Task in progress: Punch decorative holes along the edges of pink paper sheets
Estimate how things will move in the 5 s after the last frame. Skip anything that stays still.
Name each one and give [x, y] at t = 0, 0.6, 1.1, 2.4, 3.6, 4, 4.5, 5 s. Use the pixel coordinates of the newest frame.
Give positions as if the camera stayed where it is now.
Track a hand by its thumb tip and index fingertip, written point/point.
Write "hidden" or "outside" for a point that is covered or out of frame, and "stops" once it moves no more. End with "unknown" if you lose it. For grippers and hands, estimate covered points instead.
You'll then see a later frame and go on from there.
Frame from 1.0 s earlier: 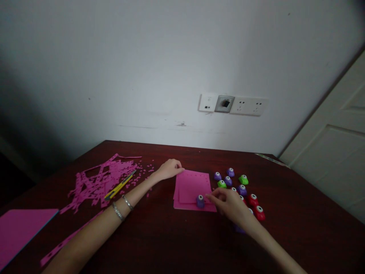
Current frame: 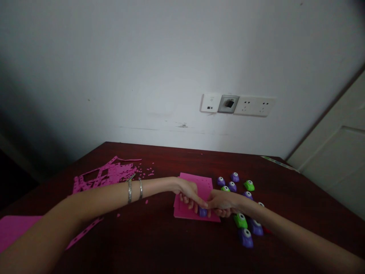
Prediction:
purple craft punch: [203, 211] [203, 210] [203, 212] [204, 223] hidden [224, 169] stops
pink paper sheet with punched edges: [197, 190] [197, 190] [196, 199] [196, 194] [196, 194] [197, 194] [197, 194] [190, 171]
left hand: [210, 209]/[197, 213] [211, 209]/[195, 212] [202, 201]/[194, 197] [190, 194]/[188, 190] [188, 189]/[185, 178] [185, 189]/[181, 178] [186, 183]/[185, 177] [179, 164]/[179, 163]
right hand: [200, 208]/[210, 217] [202, 209]/[212, 213] [199, 206]/[212, 216] [203, 226]/[211, 230] [221, 170]/[226, 173] [216, 177]/[216, 180] [220, 177]/[219, 182] [217, 182]/[210, 172]

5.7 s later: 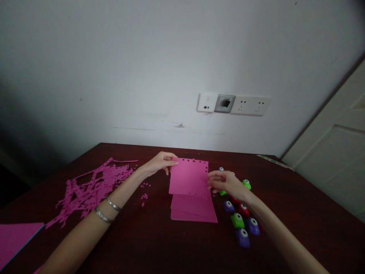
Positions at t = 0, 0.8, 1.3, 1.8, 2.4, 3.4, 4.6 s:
pink paper sheet with punched edges: [189, 177] [194, 175] [192, 174] [193, 176] [192, 176] [193, 173] [204, 177]
left hand: [179, 163]/[180, 163] [180, 168]/[178, 170] [178, 168]/[176, 169] [179, 170]/[177, 170] [178, 169]/[176, 170] [179, 167]/[177, 169] [203, 185]/[203, 191]
right hand: [208, 183]/[206, 181] [210, 179]/[209, 177] [212, 184]/[209, 179] [207, 181]/[210, 186] [209, 185]/[210, 182] [211, 176]/[212, 179] [201, 186]/[201, 191]

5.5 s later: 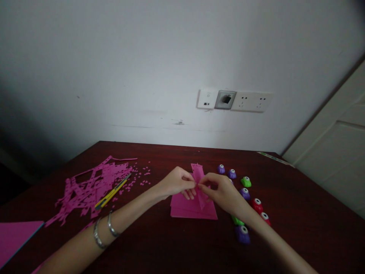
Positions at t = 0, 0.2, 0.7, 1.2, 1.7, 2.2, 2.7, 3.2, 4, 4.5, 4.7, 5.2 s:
pink paper sheet with punched edges: [200, 183] [199, 183] [198, 181] [198, 183] [198, 183] [195, 185] [195, 184] [195, 185] [196, 185] [186, 171] [183, 168] [190, 164]
left hand: [195, 187]/[198, 192] [195, 186]/[197, 190] [196, 179]/[195, 183] [197, 179]/[196, 184] [199, 182]/[198, 187] [195, 189]/[195, 192] [197, 187]/[195, 192] [196, 189]/[195, 192] [194, 185]/[192, 188] [188, 171]/[188, 173] [188, 171]/[188, 174] [197, 189]/[199, 186]
right hand: [200, 186]/[199, 190] [199, 185]/[198, 188] [207, 180]/[209, 184] [201, 185]/[201, 189] [199, 187]/[199, 191] [196, 188]/[196, 193] [197, 189]/[197, 193] [195, 188]/[197, 194] [206, 188]/[206, 193] [185, 222]/[183, 223] [184, 220]/[191, 222] [199, 175]/[195, 171]

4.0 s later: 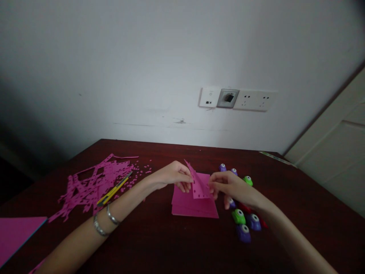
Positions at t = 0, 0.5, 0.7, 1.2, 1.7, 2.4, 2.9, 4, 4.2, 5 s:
pink paper sheet with punched edges: [198, 183] [188, 169] [185, 166] [192, 162] [201, 179] [198, 217] [200, 216] [192, 211] [193, 206] [192, 211]
left hand: [196, 183]/[194, 186] [189, 169]/[189, 171] [189, 170]/[189, 172] [198, 187]/[201, 184] [194, 171]/[194, 170] [202, 183]/[201, 181] [197, 183]/[201, 179] [198, 184]/[200, 178] [198, 181]/[200, 180] [198, 182]/[198, 182]
right hand: [208, 186]/[208, 191] [186, 220]/[184, 220] [185, 217]/[192, 220] [201, 173]/[197, 169] [206, 170]/[209, 181] [201, 194]/[205, 201] [200, 185]/[202, 197] [199, 187]/[199, 193] [201, 183]/[200, 187] [199, 185]/[202, 190]

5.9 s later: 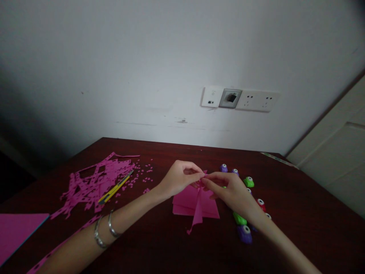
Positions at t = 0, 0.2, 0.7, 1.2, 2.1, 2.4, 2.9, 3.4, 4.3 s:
pink paper sheet with punched edges: [200, 201] [204, 204] [206, 206] [206, 206] [208, 202] [203, 195] [205, 203] [199, 195] [200, 194]
left hand: [206, 176]/[205, 177] [208, 177]/[207, 177] [207, 181]/[205, 182] [206, 182]/[205, 184] [191, 180]/[191, 181] [146, 171]/[144, 172] [212, 192]/[209, 193] [206, 183]/[208, 186] [204, 184]/[206, 187]
right hand: [202, 181]/[198, 183] [206, 182]/[199, 182] [206, 181]/[204, 191] [206, 184]/[202, 193] [209, 180]/[207, 186] [211, 177]/[211, 182] [210, 176]/[207, 181] [208, 179]/[203, 177] [208, 182]/[204, 174]

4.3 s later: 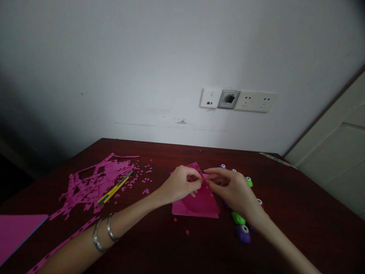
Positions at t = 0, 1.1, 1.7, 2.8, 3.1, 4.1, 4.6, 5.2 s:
pink paper sheet with punched edges: [199, 194] [207, 177] [205, 174] [197, 169] [198, 171] [198, 171] [205, 173] [194, 192]
left hand: [203, 184]/[205, 187] [149, 167]/[140, 169] [187, 167]/[191, 174] [182, 165]/[184, 163] [183, 165]/[184, 164] [183, 165]/[184, 164] [178, 160]/[180, 160] [178, 164]/[181, 163]
right hand: [206, 182]/[203, 174] [220, 172]/[215, 166] [222, 174]/[215, 172] [213, 170]/[213, 169] [215, 168]/[214, 170] [214, 169]/[215, 171] [221, 172]/[222, 173] [213, 182]/[213, 178]

